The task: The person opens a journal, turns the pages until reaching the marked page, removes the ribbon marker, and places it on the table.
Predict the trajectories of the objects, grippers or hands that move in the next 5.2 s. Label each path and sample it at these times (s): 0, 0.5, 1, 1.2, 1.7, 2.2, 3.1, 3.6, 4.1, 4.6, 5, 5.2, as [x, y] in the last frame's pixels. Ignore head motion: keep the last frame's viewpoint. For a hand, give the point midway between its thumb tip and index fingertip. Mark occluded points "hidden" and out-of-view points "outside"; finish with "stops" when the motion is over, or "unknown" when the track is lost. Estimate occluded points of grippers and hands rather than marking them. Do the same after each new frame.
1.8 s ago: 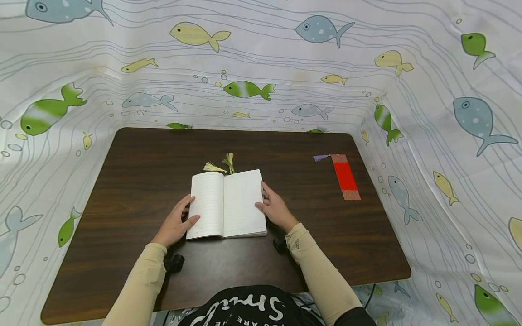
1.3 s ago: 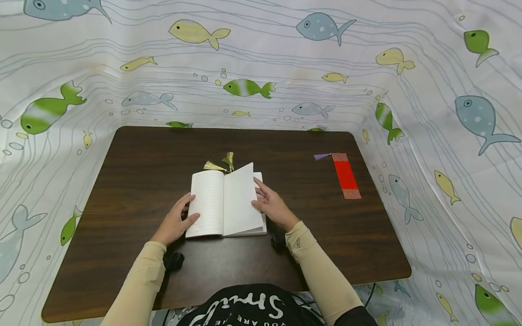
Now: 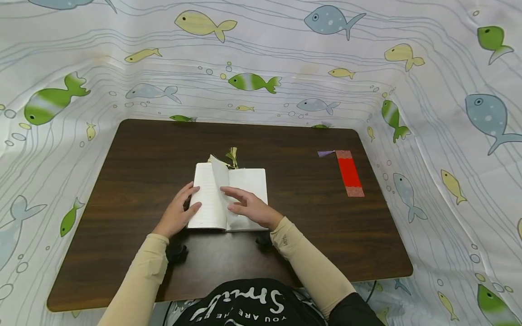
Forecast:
right hand: [219, 198] [208, 210] [241, 199] [253, 203] [254, 204] [253, 203] [258, 186] [252, 183] [236, 181] [213, 205] [211, 211] [221, 202]

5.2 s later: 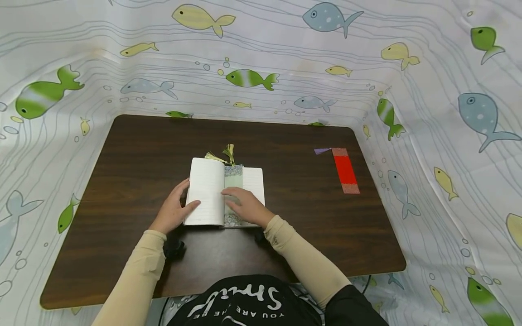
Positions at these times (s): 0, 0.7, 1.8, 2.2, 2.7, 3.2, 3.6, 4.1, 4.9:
pale green bookmark with tassel: [233, 196] [236, 196] [299, 180] [317, 176] stops
right hand: [218, 198] [238, 186] [301, 175] [319, 174] [307, 178] [296, 175] [255, 193] [246, 200] [248, 187]

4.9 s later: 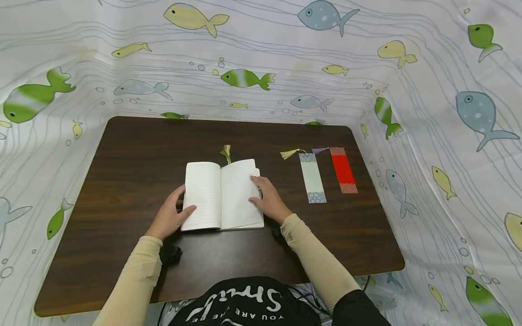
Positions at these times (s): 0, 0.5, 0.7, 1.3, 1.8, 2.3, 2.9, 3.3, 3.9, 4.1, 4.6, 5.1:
right hand: [245, 188] [252, 185] [252, 186] [253, 185] [253, 185] [252, 183] [243, 180] [218, 197] [209, 212] [209, 212] [232, 211] [248, 204]

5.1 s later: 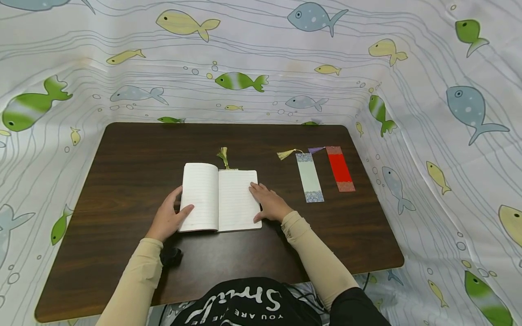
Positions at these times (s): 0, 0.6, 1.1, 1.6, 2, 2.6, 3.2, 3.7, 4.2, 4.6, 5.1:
right hand: [245, 205] [242, 199] [243, 195] [244, 189] [243, 188] [245, 204] [238, 199] [246, 182] [248, 186] [248, 185] [239, 179]

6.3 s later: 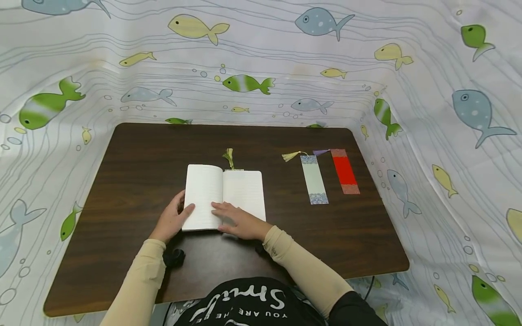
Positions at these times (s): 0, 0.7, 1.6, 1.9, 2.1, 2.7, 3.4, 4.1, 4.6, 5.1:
right hand: [209, 221] [246, 210] [247, 205] [245, 202] [245, 201] [246, 193] [254, 179] [223, 192] [208, 217] [214, 212]

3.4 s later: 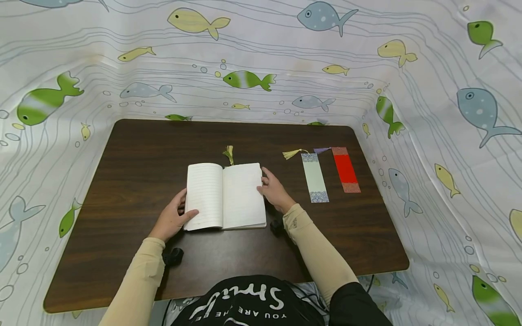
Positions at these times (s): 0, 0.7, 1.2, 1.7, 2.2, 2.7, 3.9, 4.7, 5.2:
yellow bookmark with tassel: hidden [235, 195] [235, 195] [234, 193] [243, 193] [263, 189] [264, 188] [286, 184] [285, 183]
right hand: [255, 177] [223, 189] [208, 215] [214, 210] [234, 205] [261, 198] [258, 199] [287, 192] [281, 190]

